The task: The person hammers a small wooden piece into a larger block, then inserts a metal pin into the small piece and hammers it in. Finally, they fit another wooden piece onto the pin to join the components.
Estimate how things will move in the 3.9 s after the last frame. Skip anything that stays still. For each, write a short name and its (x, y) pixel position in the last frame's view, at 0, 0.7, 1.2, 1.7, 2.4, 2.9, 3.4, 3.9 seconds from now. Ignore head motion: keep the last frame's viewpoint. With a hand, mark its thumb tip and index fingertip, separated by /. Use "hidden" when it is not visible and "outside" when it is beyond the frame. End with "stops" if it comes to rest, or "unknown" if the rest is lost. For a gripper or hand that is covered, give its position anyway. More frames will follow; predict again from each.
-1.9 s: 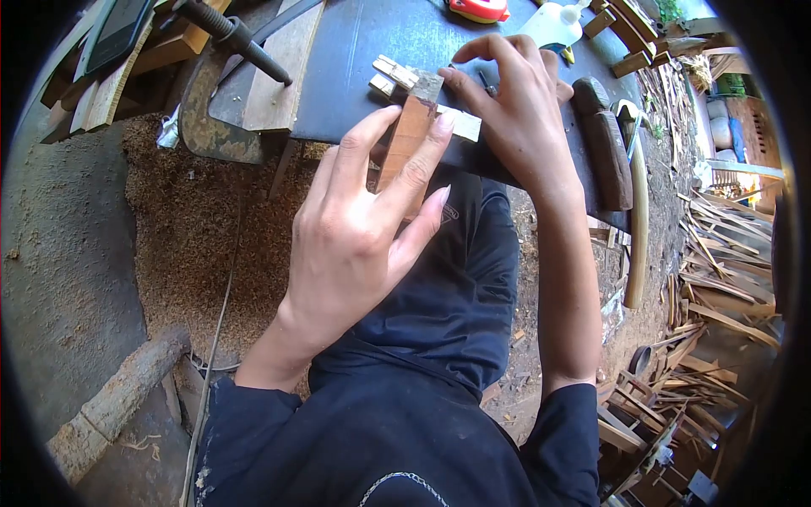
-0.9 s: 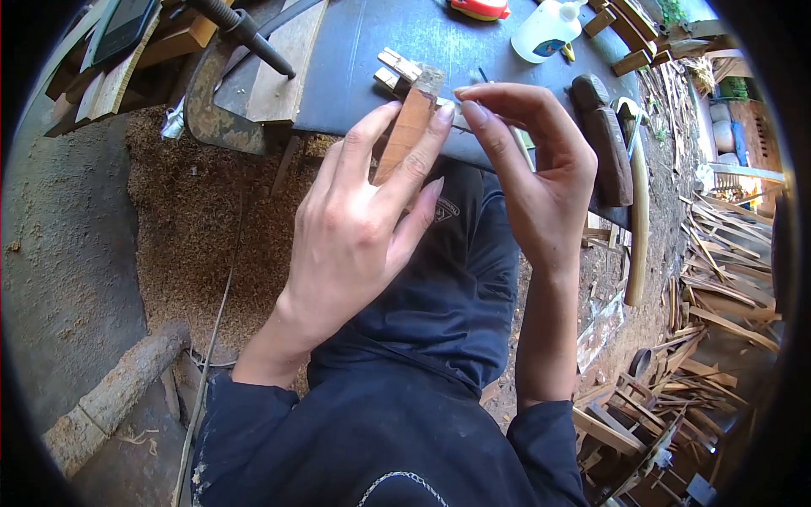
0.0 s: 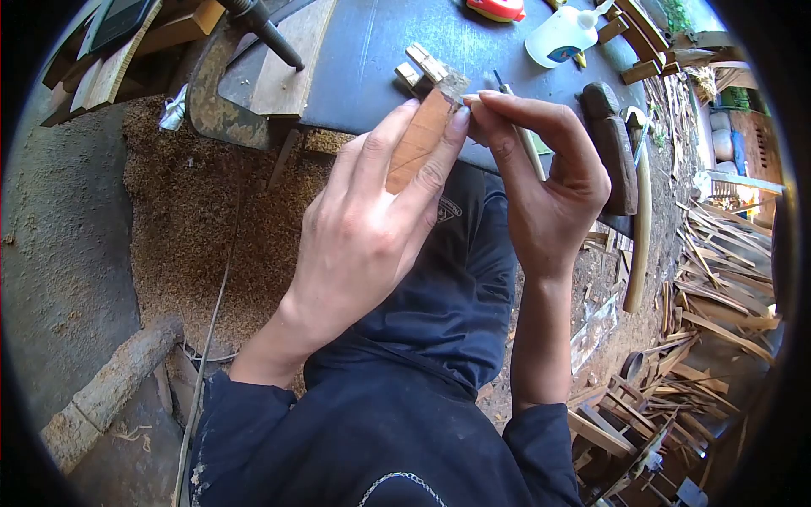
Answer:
tiny metal pin: (470, 98) (458, 105) (454, 105) (455, 108) (460, 112) (464, 111) (463, 116) hidden
left hand: (430, 188)/(461, 127) (426, 184)/(442, 112) (425, 184)/(443, 113) (422, 182)/(441, 109) (422, 185)/(443, 113) (432, 133)/(445, 88) (448, 126)/(455, 97) (442, 123)/(456, 100)
right hand: (482, 121)/(489, 99) (475, 122)/(482, 104) (470, 120)/(474, 104) (465, 127)/(468, 104) (473, 143)/(475, 105) (478, 142)/(473, 106) (478, 143)/(477, 106) (473, 148)/(477, 108)

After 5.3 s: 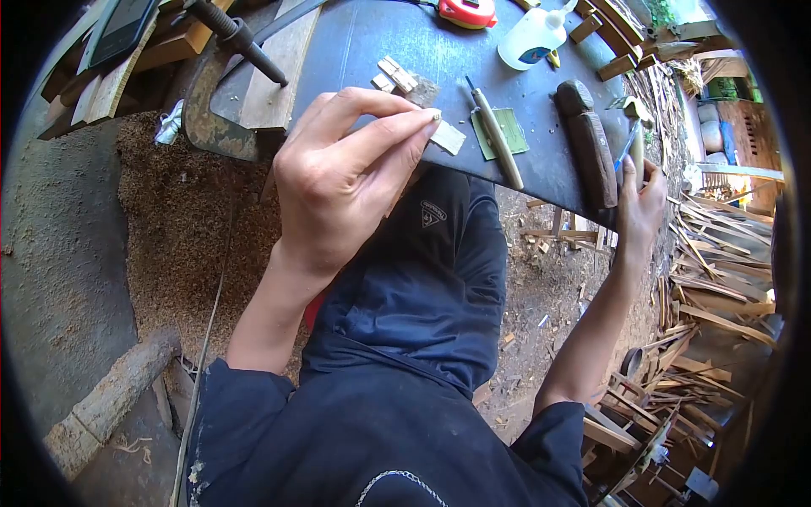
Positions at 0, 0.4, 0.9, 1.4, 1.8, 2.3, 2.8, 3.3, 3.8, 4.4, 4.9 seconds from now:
claw hammer with wooden handle: (636, 158) (690, 160) (543, 200) (544, 197) (539, 164) (501, 94) (540, 114) (607, 205) (604, 190) (625, 235) (625, 233)
small slotted rectangular metal piece: (447, 137) (447, 137) (447, 137) (447, 137) (447, 137) (448, 127) (475, 140) (562, 207) (565, 192) stops
tiny metal pin: (437, 119) (437, 121) (435, 122) (433, 122) (433, 120) (438, 111) (473, 125) (567, 198) (569, 181) stops
left hand: (414, 132)/(426, 110) (412, 136)/(428, 115) (418, 136)/(424, 117) (410, 138)/(421, 114) (412, 136)/(421, 114) (416, 127)/(427, 103) (448, 139)/(466, 114) (552, 206)/(564, 191) (559, 190)/(563, 180) stops
right hand: (630, 155)/(642, 165) (689, 175)/(675, 167) (550, 261)/(554, 198) (549, 261)/(556, 196) (502, 218)/(524, 179) (448, 147)/(483, 111) (473, 162)/(513, 128) (558, 220)/(583, 208) (568, 209)/(591, 194) (605, 259)/(637, 219) (608, 257)/(634, 215)

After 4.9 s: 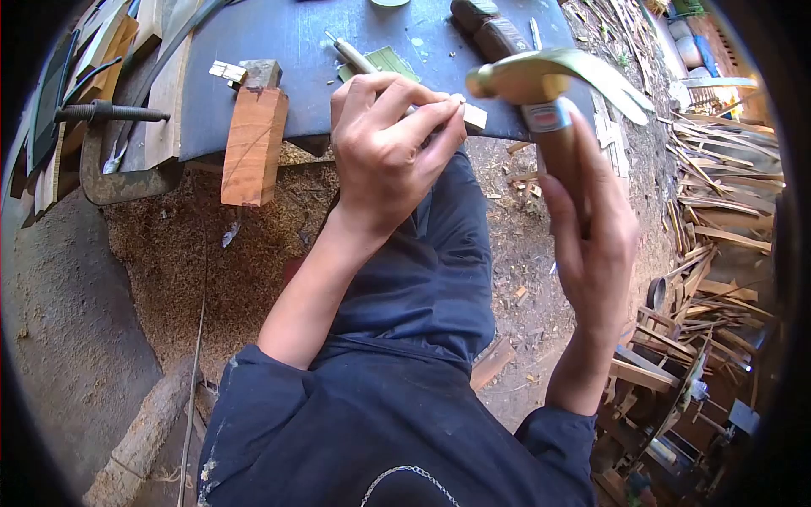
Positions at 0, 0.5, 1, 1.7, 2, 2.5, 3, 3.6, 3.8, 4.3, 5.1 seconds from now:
claw hammer with wooden handle: (554, 137) (546, 139) (533, 139) (530, 138) (532, 140) (564, 153) (548, 147) (538, 155) (586, 156) (556, 160) (524, 156)
left hand: (455, 114)/(456, 105) (455, 115)/(454, 107) (454, 114)/(453, 106) (453, 116)/(450, 109) (453, 117)/(449, 108) (454, 110)/(452, 98) (470, 134)/(448, 106) (458, 129)/(445, 112) stops
right hand: (547, 178)/(566, 111) (543, 184)/(565, 111) (539, 176)/(564, 104) (535, 179)/(555, 108) (536, 182)/(553, 111) (551, 193)/(576, 133) (540, 182)/(564, 126) (531, 194)/(553, 130) (561, 193)/(598, 134) (534, 199)/(562, 138) (526, 197)/(548, 135)

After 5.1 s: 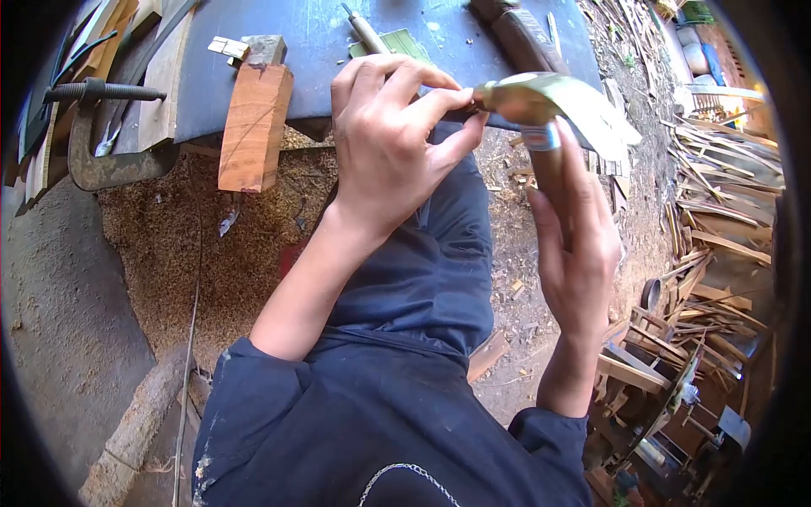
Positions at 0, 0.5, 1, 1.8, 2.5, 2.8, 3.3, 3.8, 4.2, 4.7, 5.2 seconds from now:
claw hammer with wooden handle: (545, 152) (574, 149) (564, 125) (550, 108) (555, 132) (555, 142) (562, 147) (555, 146) (552, 145) (551, 145) (559, 158)
tiny metal pin: (476, 102) (476, 102) hidden hidden (462, 195) (479, 193) (492, 89) (488, 93) (484, 98) (483, 103) (483, 105)
left hand: (473, 117)/(463, 98) (475, 117)/(462, 97) (472, 116)/(465, 90) (401, 156)/(386, 155) (451, 211)/(448, 199) (471, 204)/(469, 174) (479, 108)/(485, 75) (475, 110)/(478, 89) (471, 112)/(477, 97) (481, 112)/(484, 81) (476, 115)/(467, 107)
right hand: (543, 194)/(572, 132) (559, 185)/(589, 137) (550, 156)/(577, 108) (532, 139)/(564, 91) (535, 168)/(566, 119) (536, 177)/(567, 130) (542, 181)/(574, 134) (540, 176)/(570, 129) (535, 179)/(565, 130) (536, 177)/(569, 129) (548, 199)/(576, 141)

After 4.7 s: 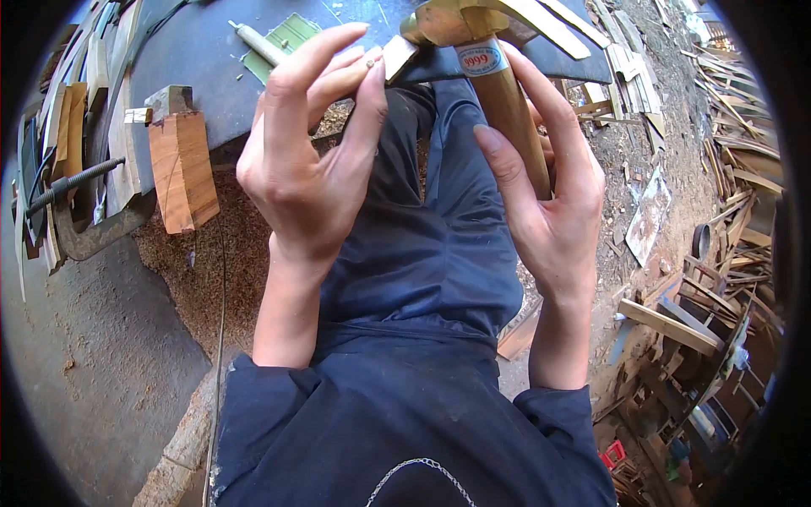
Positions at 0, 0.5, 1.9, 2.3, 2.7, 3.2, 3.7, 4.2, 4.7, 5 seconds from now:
claw hammer with wooden handle: (492, 84) (493, 98) (492, 93) (474, 97) (479, 96) (522, 98) (563, 93) (496, 92) stops
left hand: (380, 74)/(353, 38) (376, 78)/(345, 78) (370, 78)/(335, 90) (368, 78)/(334, 80) (373, 85)/(327, 57) (375, 91)/(313, 95) (375, 90)/(315, 90) (370, 88)/(347, 54) (358, 74)/(357, 55) (362, 76)/(360, 53)
right hand: (486, 133)/(511, 55) (500, 161)/(502, 66) (498, 157)/(495, 46) (494, 158)/(484, 59) (495, 157)/(492, 59) (520, 160)/(549, 48) (546, 157)/(579, 51) (496, 144)/(509, 53) (502, 148)/(511, 59) (501, 148)/(513, 63)

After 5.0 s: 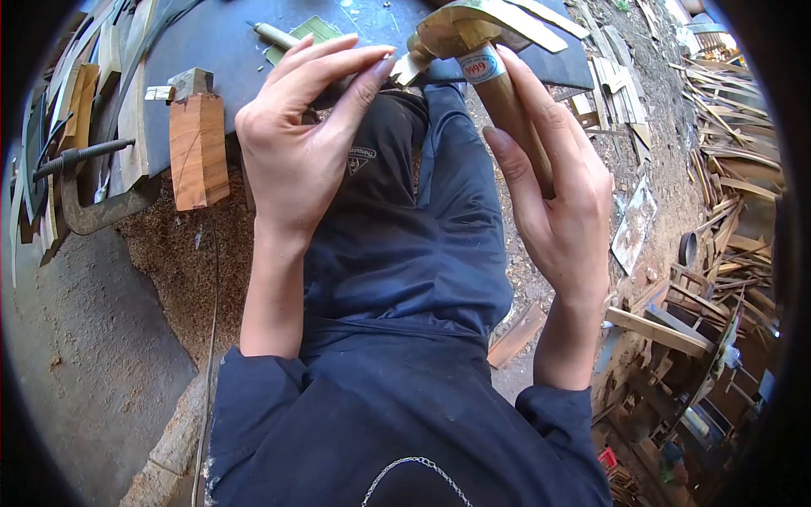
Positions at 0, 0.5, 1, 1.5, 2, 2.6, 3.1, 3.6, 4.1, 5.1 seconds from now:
claw hammer with wooden handle: (494, 89) (491, 91) (491, 91) (491, 91) (489, 93) (492, 94) (476, 103) (485, 98) (470, 101) (480, 93)
tiny metal pin: (388, 56) (389, 64) (376, 65) (379, 65) (385, 66) (385, 64) (385, 60) (383, 66) stops
left hand: (379, 71)/(378, 51) (386, 79)/(382, 65) (384, 78)/(376, 66) (388, 77)/(378, 67) (386, 79)/(380, 69) (379, 77)/(373, 69) (378, 76)/(372, 68) (378, 78)/(372, 71) (375, 77)/(367, 69) (374, 84)/(364, 74)
right hand: (495, 135)/(506, 64) (492, 140)/(504, 69) (492, 141)/(505, 71) (490, 142)/(503, 70) (488, 141)/(506, 68) (485, 151)/(496, 62) (489, 156)/(487, 69) (479, 151)/(487, 68) (478, 161)/(478, 80) (486, 152)/(473, 46)

